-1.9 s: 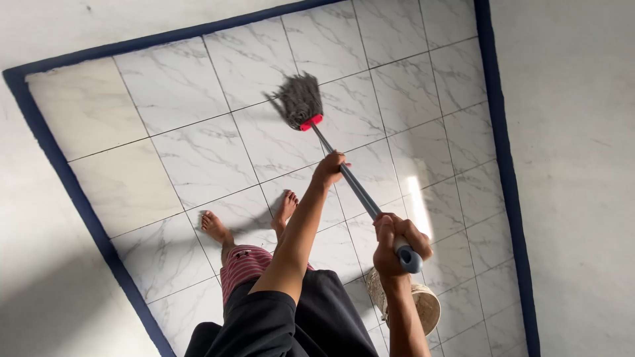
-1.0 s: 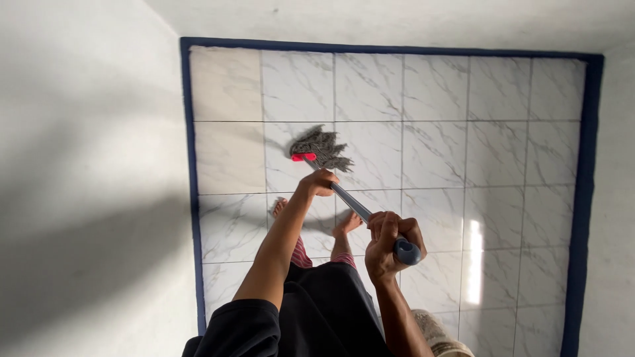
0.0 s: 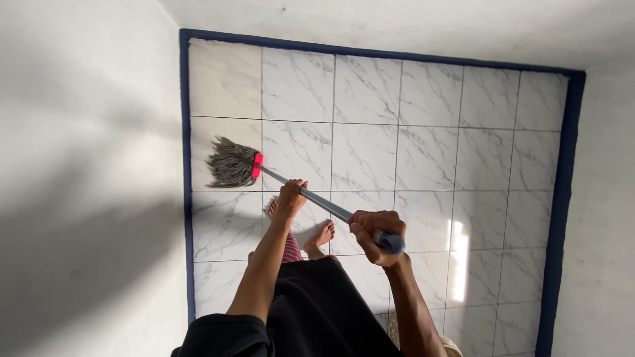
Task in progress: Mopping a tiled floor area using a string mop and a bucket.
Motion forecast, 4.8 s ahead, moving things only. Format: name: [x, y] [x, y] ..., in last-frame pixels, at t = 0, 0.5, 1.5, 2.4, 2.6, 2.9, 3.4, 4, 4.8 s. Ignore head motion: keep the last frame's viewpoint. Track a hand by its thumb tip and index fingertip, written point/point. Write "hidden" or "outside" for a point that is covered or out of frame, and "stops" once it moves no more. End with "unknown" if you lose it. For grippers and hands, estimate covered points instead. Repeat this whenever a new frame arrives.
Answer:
string mop with gray handle and red collar: [307, 193] [386, 199] [264, 192] [311, 200] [348, 189] [388, 200] [349, 217] [228, 178] [314, 200]
left hand: [309, 183]/[304, 189] [379, 189]/[371, 191] [269, 190]/[269, 188] [311, 186]/[309, 191] [346, 179]/[340, 185] [380, 193]/[373, 197] [319, 223]/[333, 209] [236, 178]/[236, 179] [312, 189]/[310, 194]
right hand: [353, 223]/[369, 245] [454, 258]/[450, 283] [291, 238]/[283, 266] [357, 228]/[377, 253] [416, 228]/[425, 256] [466, 250]/[458, 275] [422, 256]/[412, 277] [247, 210]/[251, 236] [363, 234]/[383, 254]

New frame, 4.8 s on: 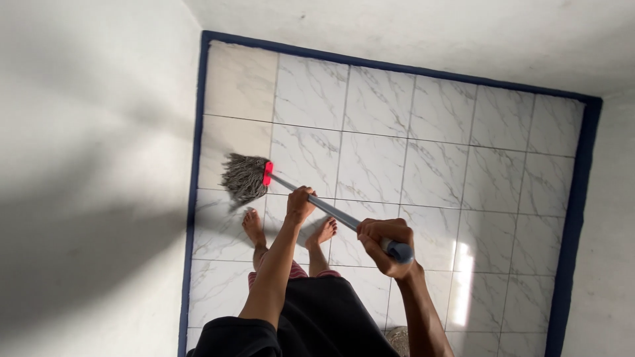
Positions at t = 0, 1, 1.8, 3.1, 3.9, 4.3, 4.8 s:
string mop with gray handle and red collar: [316, 201] [355, 221] [230, 168] [391, 209] [273, 180] [218, 180] [279, 206]
left hand: [316, 193]/[313, 198] [326, 221]/[334, 218] [243, 171]/[242, 173] [387, 207]/[379, 209] [277, 188]/[278, 184] [239, 180]/[233, 182] [283, 195]/[281, 205]
right hand: [360, 234]/[379, 255] [420, 252]/[414, 278] [225, 186]/[234, 208] [445, 252]/[444, 280] [295, 203]/[285, 224] [211, 205]/[225, 225] [302, 225]/[325, 238]

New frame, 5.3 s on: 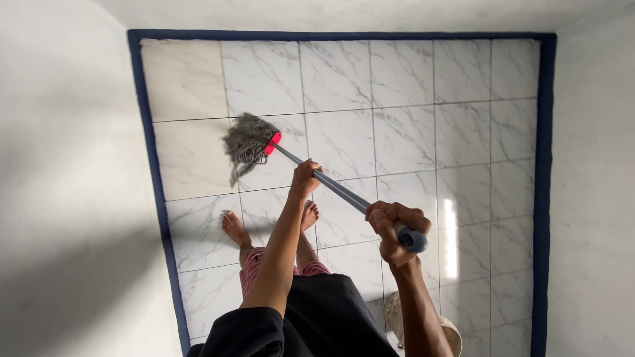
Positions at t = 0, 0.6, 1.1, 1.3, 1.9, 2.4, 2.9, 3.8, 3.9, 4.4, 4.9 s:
string mop with gray handle and red collar: [320, 177] [327, 219] [214, 189] [180, 190] [241, 229] [356, 197] [455, 174] [399, 196] [374, 186] [302, 185] [405, 172]
left hand: [321, 169]/[318, 176] [318, 218]/[317, 218] [228, 190]/[226, 189] [199, 186]/[197, 188] [248, 212]/[244, 221] [336, 184]/[334, 192] [426, 171]/[417, 172] [365, 196]/[364, 197] [347, 185]/[347, 187] [294, 182]/[291, 187] [382, 163]/[375, 171]
right hand: [377, 210]/[387, 237] [380, 246]/[370, 270] [232, 218]/[228, 241] [173, 223]/[184, 244] [260, 260]/[281, 264] [424, 222]/[448, 234] [566, 213]/[568, 235] [511, 229]/[506, 249] [471, 213]/[466, 235] [367, 205]/[386, 222] [505, 185]/[531, 202]

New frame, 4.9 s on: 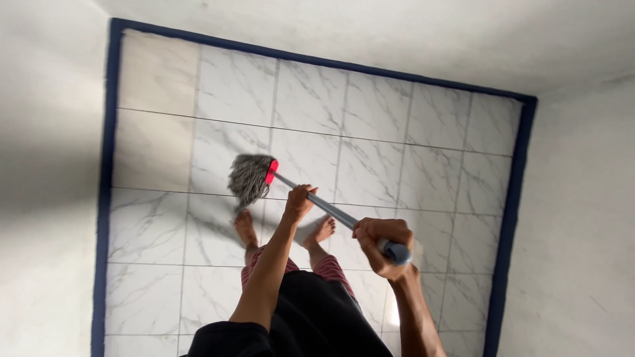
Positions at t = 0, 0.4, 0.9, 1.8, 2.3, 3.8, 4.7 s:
string mop with gray handle and red collar: [316, 200] [392, 209] [339, 227] [232, 202] [331, 203] [259, 184] [316, 200]
left hand: [319, 188]/[312, 195] [382, 208]/[377, 210] [322, 223]/[321, 223] [242, 201]/[240, 201] [326, 192]/[322, 198] [262, 188]/[268, 179] [316, 190]/[311, 197]
right hand: [360, 230]/[379, 253] [471, 253]/[470, 281] [395, 260]/[389, 283] [253, 237]/[273, 249] [381, 244]/[399, 268] [290, 222]/[283, 242] [358, 227]/[377, 253]

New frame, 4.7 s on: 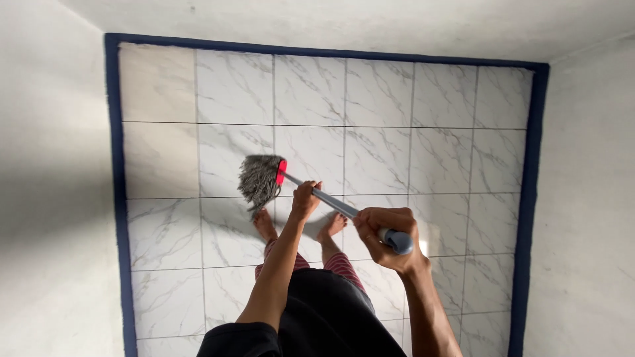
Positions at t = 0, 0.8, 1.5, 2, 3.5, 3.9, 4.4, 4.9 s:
string mop with gray handle and red collar: [320, 194] [390, 217] [242, 175] [243, 194] [303, 202] [241, 172] [262, 197] [358, 181]
left hand: [322, 184]/[317, 190] [369, 218]/[368, 217] [246, 183]/[248, 181] [257, 189]/[254, 195] [293, 203]/[295, 205] [248, 176]/[251, 175] [270, 187]/[268, 194] [354, 172]/[349, 179]
right hand: [359, 219]/[380, 244] [468, 243]/[458, 270] [281, 191]/[273, 214] [256, 214]/[278, 229] [336, 229]/[330, 251] [260, 207]/[257, 226] [285, 197]/[291, 208] [423, 214]/[421, 236]

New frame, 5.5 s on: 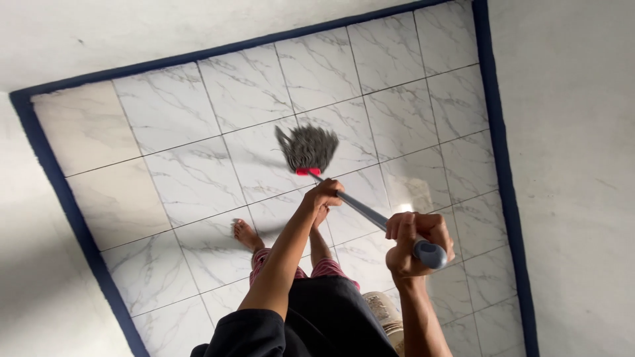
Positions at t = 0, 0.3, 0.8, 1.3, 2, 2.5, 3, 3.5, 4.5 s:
string mop with gray handle and red collar: [344, 197] [286, 212] [183, 206] [195, 241] [402, 176] [498, 157] [503, 191] [438, 177] [348, 210]
left hand: [331, 196]/[335, 193] [286, 214]/[290, 214] [206, 204]/[207, 198] [217, 221]/[215, 225] [367, 166]/[368, 174] [470, 154]/[462, 155] [455, 192]/[460, 188] [393, 175]/[397, 171] [328, 199]/[328, 201]
right hand: [410, 213]/[399, 231] [317, 228]/[311, 245] [188, 244]/[187, 266] [187, 283]/[205, 292] [511, 198]/[535, 210] [631, 195]/[630, 216] outside/[628, 247] [576, 209]/[558, 226] [425, 241]/[445, 245]

